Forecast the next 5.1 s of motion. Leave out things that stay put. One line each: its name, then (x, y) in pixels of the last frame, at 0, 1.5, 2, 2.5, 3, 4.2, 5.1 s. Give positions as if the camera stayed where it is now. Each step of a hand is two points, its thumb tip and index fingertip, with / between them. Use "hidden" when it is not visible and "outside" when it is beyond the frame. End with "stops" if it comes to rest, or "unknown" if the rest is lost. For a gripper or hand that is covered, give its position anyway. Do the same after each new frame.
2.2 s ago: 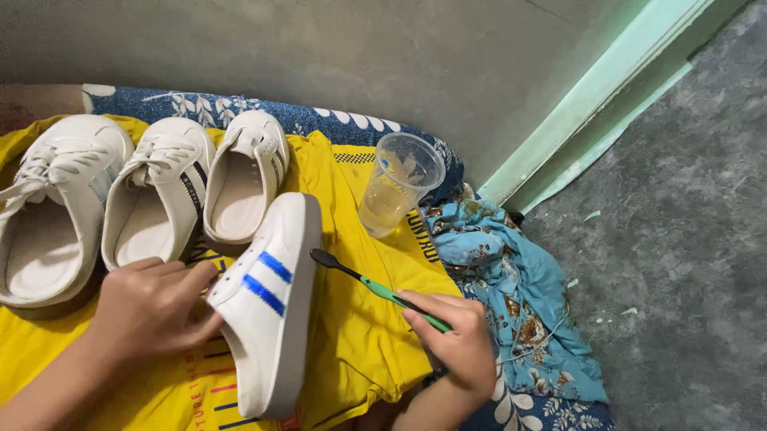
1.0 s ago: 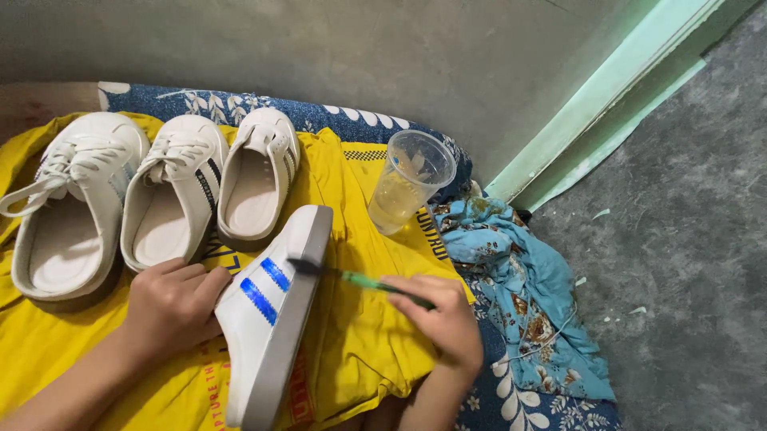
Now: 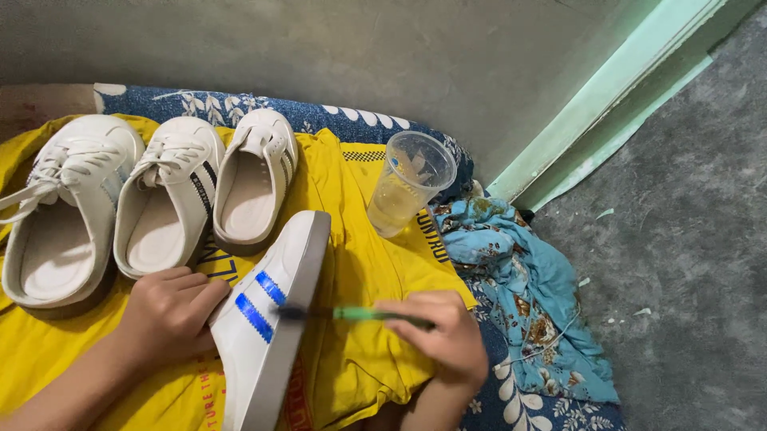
green and black toothbrush: (354, 314) (369, 284) (367, 279) (369, 289) (383, 256) (374, 270) (378, 267)
left hand: (231, 299)/(208, 309) (225, 297)/(211, 306) (222, 299)/(211, 306) (226, 312)/(218, 301) (234, 301)/(227, 284) (235, 306)/(225, 291) (226, 306)/(197, 310)
right hand: (385, 325)/(374, 305) (393, 308)/(388, 287) (394, 299)/(387, 281) (394, 309)/(389, 293) (402, 281)/(401, 262) (395, 293)/(391, 276) (399, 288)/(395, 272)

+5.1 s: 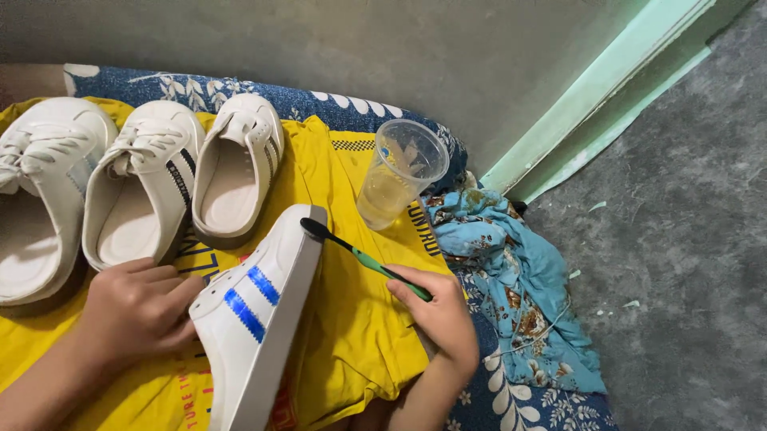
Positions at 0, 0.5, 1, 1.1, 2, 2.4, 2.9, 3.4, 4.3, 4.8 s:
white shoe with blue stripes: (258, 314) (255, 314) (255, 314) (256, 314) (262, 312) (272, 313) (274, 319) (274, 323) (273, 319) (269, 320)
green and black toothbrush: (368, 261) (354, 298) (368, 264) (370, 264) (360, 276) (358, 277) (371, 267) (376, 253) (368, 270) (361, 290)
left hand: (208, 303)/(176, 307) (214, 328)/(189, 313) (216, 326)/(191, 313) (210, 322)/(186, 312) (219, 307)/(190, 305) (210, 304)/(187, 316) (214, 296)/(188, 320) (226, 304)/(189, 327) (226, 302)/(201, 312) (222, 304)/(197, 313)
right hand: (389, 283)/(385, 267) (381, 313)/(373, 294) (391, 285)/(385, 268) (390, 287)/(388, 268) (386, 296)/(380, 279) (385, 294)/(379, 277) (393, 290)/(389, 273) (396, 278)/(394, 261) (393, 286)/(383, 275) (386, 306)/(379, 293)

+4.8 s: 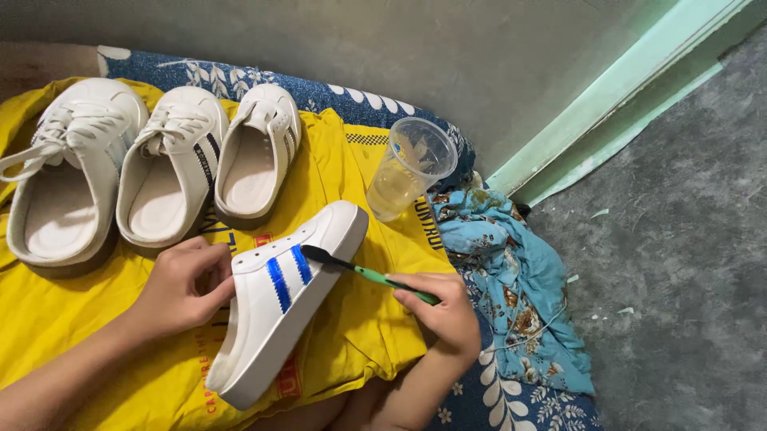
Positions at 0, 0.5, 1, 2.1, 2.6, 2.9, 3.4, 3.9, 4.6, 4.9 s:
white shoe with blue stripes: (284, 297) (271, 288) (265, 283) (267, 277) (269, 280) (266, 277) stops
green and black toothbrush: (372, 275) (372, 265) (371, 263) (373, 257) (373, 259) (372, 261) (370, 267) (370, 268) (372, 262) (374, 260)
left hand: (242, 279)/(220, 285) (235, 271)/(217, 259) (195, 263)/(205, 260) (230, 275)/(209, 280) (210, 275)/(214, 267) (231, 263)/(224, 241) (225, 261)/(220, 240) (228, 260)/(226, 238) (227, 261)/(225, 242) (227, 259)/(229, 243)
right hand: (394, 291)/(388, 279) (394, 281)/(388, 266) (394, 282)/(389, 267) (395, 277)/(390, 263) (396, 279)/(390, 266) (394, 281)/(389, 266) (393, 284)/(387, 270) (393, 285)/(386, 269) (396, 280)/(391, 266) (395, 279)/(390, 262)

